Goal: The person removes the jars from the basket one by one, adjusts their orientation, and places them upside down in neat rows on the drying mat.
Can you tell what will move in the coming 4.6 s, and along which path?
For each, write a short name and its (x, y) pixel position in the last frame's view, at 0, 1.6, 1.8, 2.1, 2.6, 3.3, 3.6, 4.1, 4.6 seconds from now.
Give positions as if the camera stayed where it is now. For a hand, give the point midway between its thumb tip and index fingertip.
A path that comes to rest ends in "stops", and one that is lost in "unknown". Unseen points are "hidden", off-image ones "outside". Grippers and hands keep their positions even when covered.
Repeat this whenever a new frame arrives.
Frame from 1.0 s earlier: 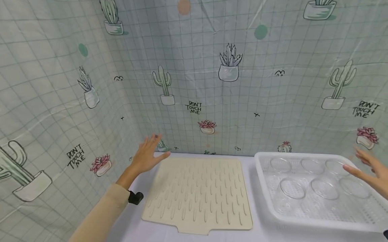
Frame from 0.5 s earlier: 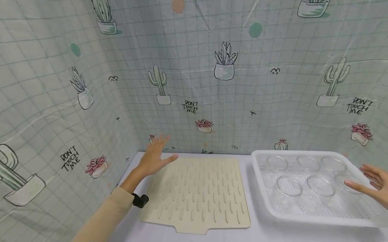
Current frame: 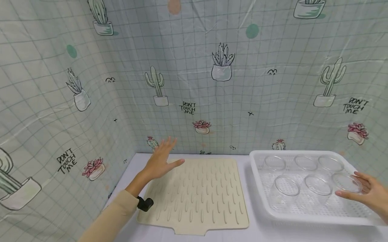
clear plastic jar: (341, 192) (355, 173) (347, 167) (334, 158) (299, 150) (257, 144) (243, 143) (231, 144) (222, 144)
right hand: (346, 178) (353, 162) unknown

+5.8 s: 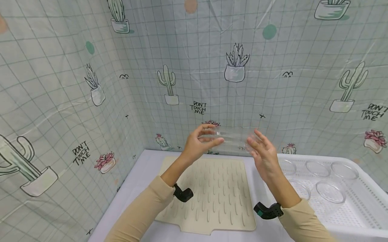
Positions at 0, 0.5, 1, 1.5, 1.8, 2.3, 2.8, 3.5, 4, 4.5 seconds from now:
clear plastic jar: (231, 138) (226, 136) (228, 137) (227, 139) (225, 138) (216, 140) (205, 147) (194, 157) (187, 158) (179, 159)
left hand: (219, 134) (215, 130) (216, 132) (212, 132) (203, 133) (186, 151) (179, 166) (175, 185) (174, 190) unknown
right hand: (253, 135) (245, 138) (241, 137) (239, 136) (236, 135) (226, 135) (213, 139) (199, 147) (188, 149) (181, 151)

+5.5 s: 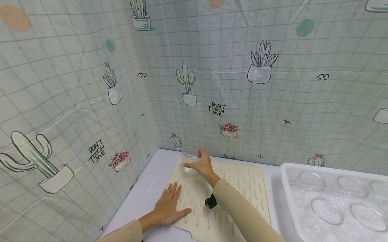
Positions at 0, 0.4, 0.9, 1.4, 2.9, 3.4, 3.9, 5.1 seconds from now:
right hand: (192, 155) (194, 151) (200, 144) (224, 142) (373, 183) outside (377, 209) (357, 214)

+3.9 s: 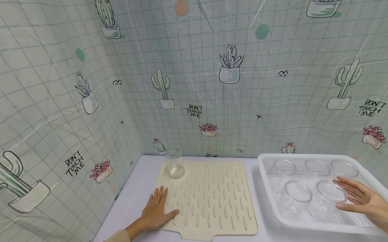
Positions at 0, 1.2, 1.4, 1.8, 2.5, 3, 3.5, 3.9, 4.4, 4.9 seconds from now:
clear plastic jar: (326, 200) (326, 201) (328, 200) (333, 197) (344, 181) (335, 169) (316, 162) (299, 156) (275, 151) (253, 144)
right hand: (336, 185) (323, 192) (324, 189) (327, 186) (336, 171) (326, 156) (308, 153) (290, 150) (266, 146) (252, 144)

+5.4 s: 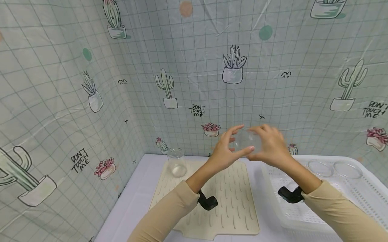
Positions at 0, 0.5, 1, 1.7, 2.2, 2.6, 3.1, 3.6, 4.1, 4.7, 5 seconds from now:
clear plastic jar: (247, 143) (242, 143) (240, 143) (240, 137) (234, 136) (233, 137) (233, 138) (232, 139) (230, 142) (223, 147) (218, 152)
left hand: (248, 136) (244, 137) (242, 139) (230, 136) (226, 133) (225, 132) (224, 133) (222, 134) (214, 141) (201, 167) (193, 176)
right hand: (249, 144) (243, 143) (241, 144) (248, 132) (258, 131) (255, 136) (252, 135) (249, 135) (246, 135) (234, 139) (231, 143)

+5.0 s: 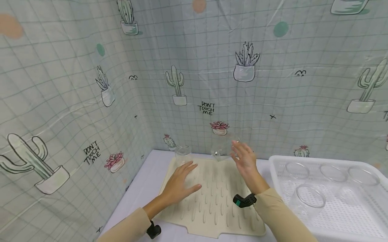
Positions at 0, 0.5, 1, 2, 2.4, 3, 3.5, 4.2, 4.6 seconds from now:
clear plastic jar: (226, 151) (218, 158) (214, 161) (208, 161) stops
left hand: (200, 174) (187, 185) (183, 190) stops
right hand: (239, 142) (229, 145) (220, 149) (208, 152) (208, 152) (217, 138) (233, 132) (275, 140) (291, 150)

